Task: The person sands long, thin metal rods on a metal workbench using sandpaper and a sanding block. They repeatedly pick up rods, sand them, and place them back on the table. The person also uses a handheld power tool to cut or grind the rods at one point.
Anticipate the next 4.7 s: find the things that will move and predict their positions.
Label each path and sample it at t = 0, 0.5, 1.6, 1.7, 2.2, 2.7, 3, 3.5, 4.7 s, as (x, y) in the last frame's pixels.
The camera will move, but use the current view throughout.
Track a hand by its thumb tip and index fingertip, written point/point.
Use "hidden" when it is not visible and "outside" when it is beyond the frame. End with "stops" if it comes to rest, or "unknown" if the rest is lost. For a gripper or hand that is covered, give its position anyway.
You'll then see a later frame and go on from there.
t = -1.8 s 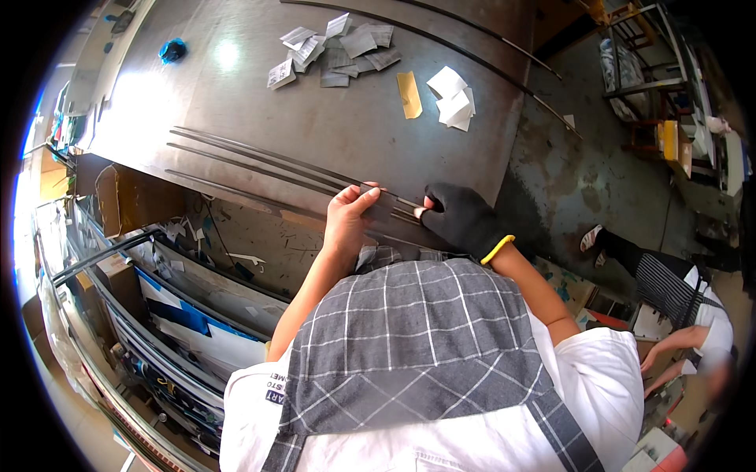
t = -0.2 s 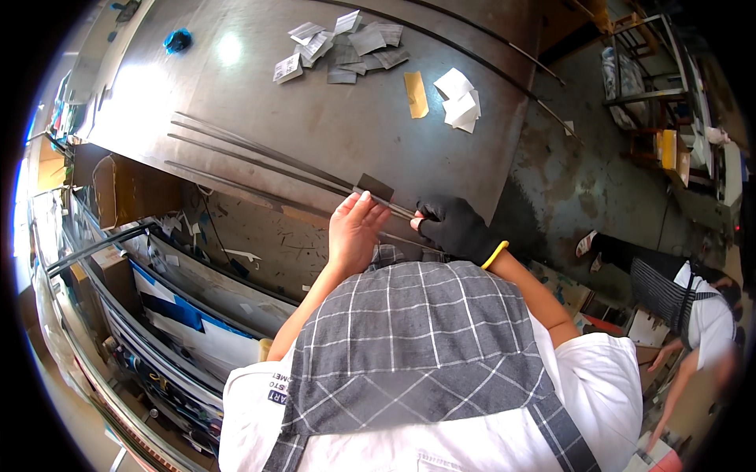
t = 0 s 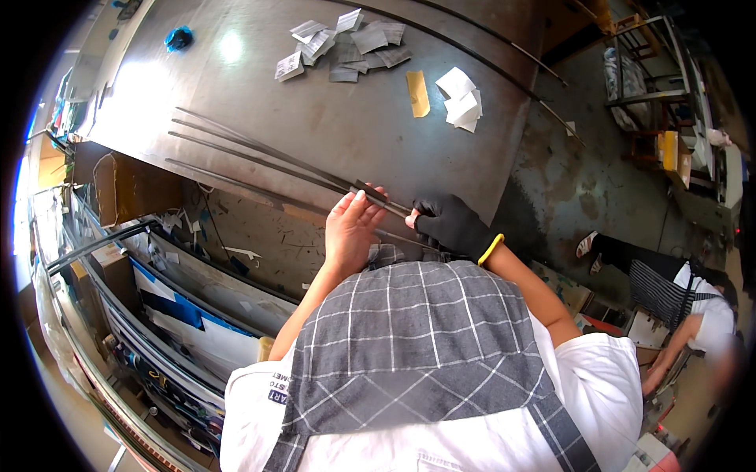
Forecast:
long thin dark rod: (446, 41) (446, 41) (446, 41) (442, 34) (391, 77) (346, 145) (352, 141) (355, 131) (355, 131)
gray square sheet: hidden hidden hidden hidden hidden hidden (311, 54) (364, 122) (406, 184)
left hand: (358, 194)/(367, 186) (352, 192)/(358, 188) (365, 146)/(365, 134) (372, 146)/(375, 135) (368, 158)/(370, 151) (325, 83)/(318, 63) (332, 80)/(322, 53) (364, 175)/(362, 138) (401, 228)/(411, 201)
right hand: (412, 218)/(419, 228) (409, 217)/(411, 226) (543, 110)/(549, 107) (546, 112)/(554, 112) (497, 158)/(505, 161) (462, 204)/(467, 196) (460, 196)/(469, 187) (422, 119)/(424, 128) (407, 209)/(409, 195)

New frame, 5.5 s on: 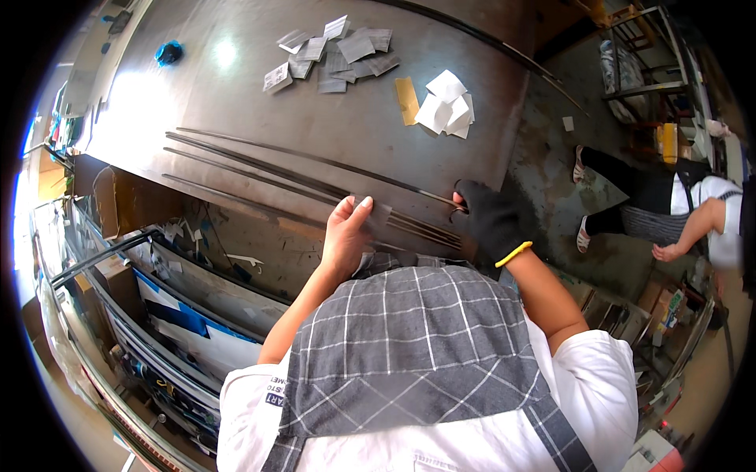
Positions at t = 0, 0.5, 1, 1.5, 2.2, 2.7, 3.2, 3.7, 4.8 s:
long thin dark rod: (337, 164) (321, 168) (322, 168) (322, 168) (317, 171) (316, 173) stops
gray square sheet: (374, 214) (375, 206) (375, 203) (375, 203) (378, 208) (379, 210) (385, 190) (376, 202) hidden
left hand: (366, 201)/(367, 203) (372, 190)/(369, 196) (371, 189)/(368, 193) (372, 188)/(367, 198) (379, 193)/(382, 192) (361, 183)/(380, 191) (363, 199)/(377, 192) (361, 200)/(371, 192) (335, 206)/(338, 190)
right hand: (456, 211)/(460, 200) (436, 218)/(441, 207) unknown

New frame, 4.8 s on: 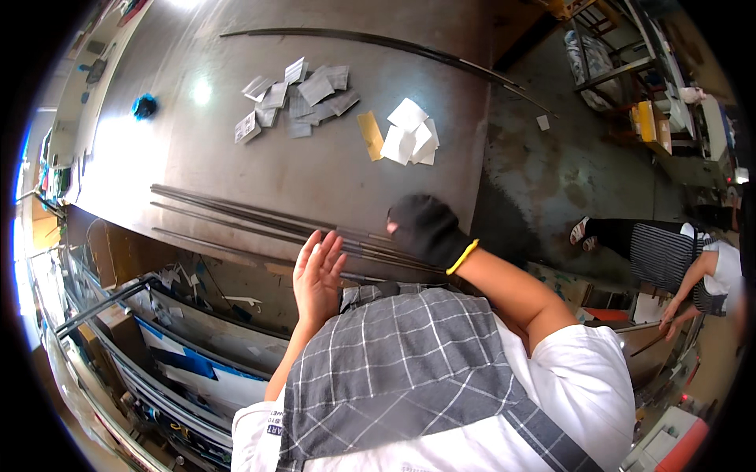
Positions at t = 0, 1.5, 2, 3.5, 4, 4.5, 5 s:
long thin dark rod: (408, 50) (306, 204) (295, 210) (295, 210) (310, 208) (293, 219) (294, 219)
gray square sheet: (257, 87) (256, 84) (276, 112) (335, 194) (348, 255) (347, 254) (352, 245)
left hand: (317, 248)/(318, 231) (258, 92)/(258, 89) (257, 138)/(263, 133) (329, 213)/(324, 206) (352, 254)/(346, 248) (344, 245)/(341, 243) (348, 233)/(347, 238)
right hand: (398, 220)/(401, 216) (442, 234)/(450, 227) (419, 210)/(426, 205) (369, 189)/(381, 213) (399, 245)/(403, 234) (414, 255)/(418, 243) (415, 252)/(418, 239)

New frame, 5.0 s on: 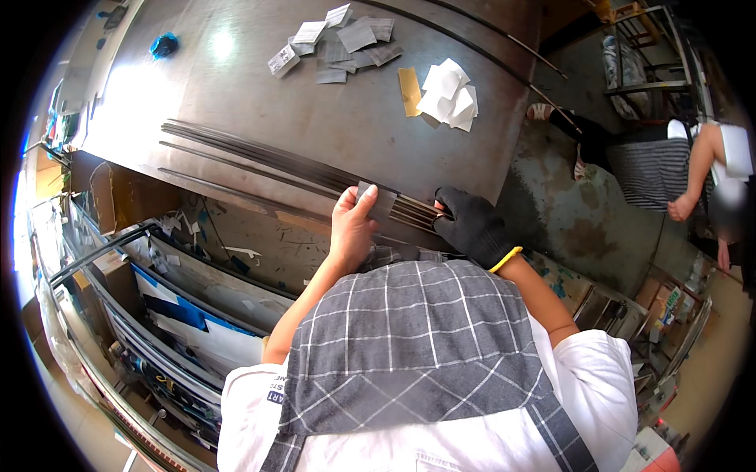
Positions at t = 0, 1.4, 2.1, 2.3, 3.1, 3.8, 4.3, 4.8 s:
long thin dark rod: (319, 164) (321, 165) (318, 164) (316, 164) (315, 163) (311, 168) (309, 166) (298, 157)
gray square sheet: (376, 201) (377, 201) (379, 204) (379, 204) (387, 183) (374, 199) (370, 198) hidden
left hand: (371, 188)/(368, 194) (373, 186)/(367, 192) (381, 191)/(384, 190) (378, 186)/(383, 193) (324, 186)/(341, 175) (360, 195)/(368, 186) (357, 193)/(365, 188) (361, 157)/(352, 153)
right hand: (438, 218)/(443, 206) (436, 218)/(441, 207) (398, 200)/(418, 202) (396, 201)/(415, 204) (427, 205)/(435, 200) (413, 219)/(413, 230) (413, 222)/(413, 228) (426, 185)/(431, 181)

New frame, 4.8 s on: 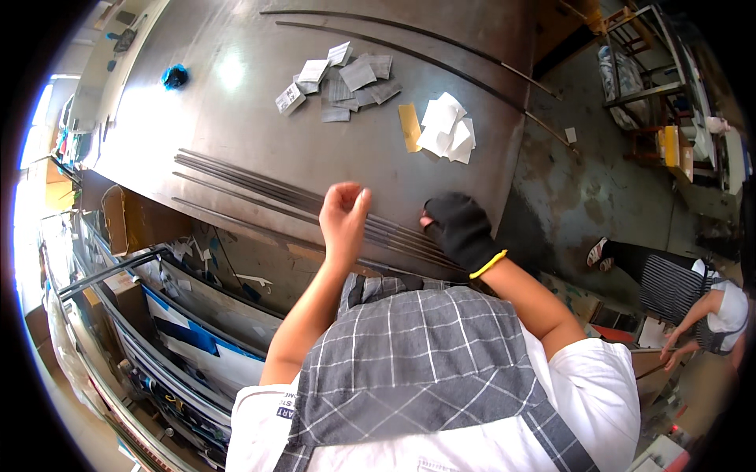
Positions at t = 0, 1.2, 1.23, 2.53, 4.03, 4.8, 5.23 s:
long thin dark rod: (435, 63) (345, 167) (344, 169) (336, 172) (328, 180) stops
gray square sheet: hidden (328, 187) (331, 190) (352, 228) (376, 217) stops
left hand: (366, 193)/(358, 189) (324, 193)/(324, 193) (326, 197)/(325, 197) (346, 227)/(340, 215) (371, 204)/(370, 207) (372, 201)/(372, 201) (379, 204)/(381, 201)
right hand: (429, 218)/(433, 213) (462, 212)/(472, 210) (460, 214)/(470, 211) (453, 222)/(459, 212) (431, 231)/(434, 219) (431, 232)/(435, 219) (394, 209)/(415, 212)

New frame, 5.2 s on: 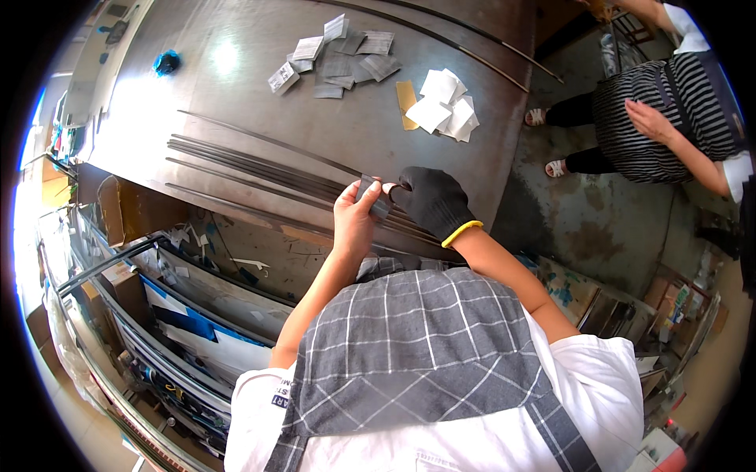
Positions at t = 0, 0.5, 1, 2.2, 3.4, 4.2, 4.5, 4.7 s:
gray square sheet: (376, 197) (379, 202) (384, 184) (375, 198) hidden hidden hidden hidden
pile of white paper squares: (444, 106) (444, 106) (444, 106) (444, 106) (443, 111) (498, 177) (516, 203) (478, 187)
left hand: (374, 183)/(377, 180) (365, 175)/(374, 183) (353, 194)/(373, 185) (359, 191)/(365, 184) (399, 178)/(400, 153) (478, 187)/(499, 167) (491, 213)/(514, 190) (461, 212)/(459, 170)
right hand: (391, 188)/(411, 191) (399, 195)/(412, 196) (420, 212)/(427, 208) (416, 212)/(412, 218) (425, 115)/(443, 86) (502, 169)/(492, 166) (514, 199)/(513, 193) (487, 184)/(484, 175)

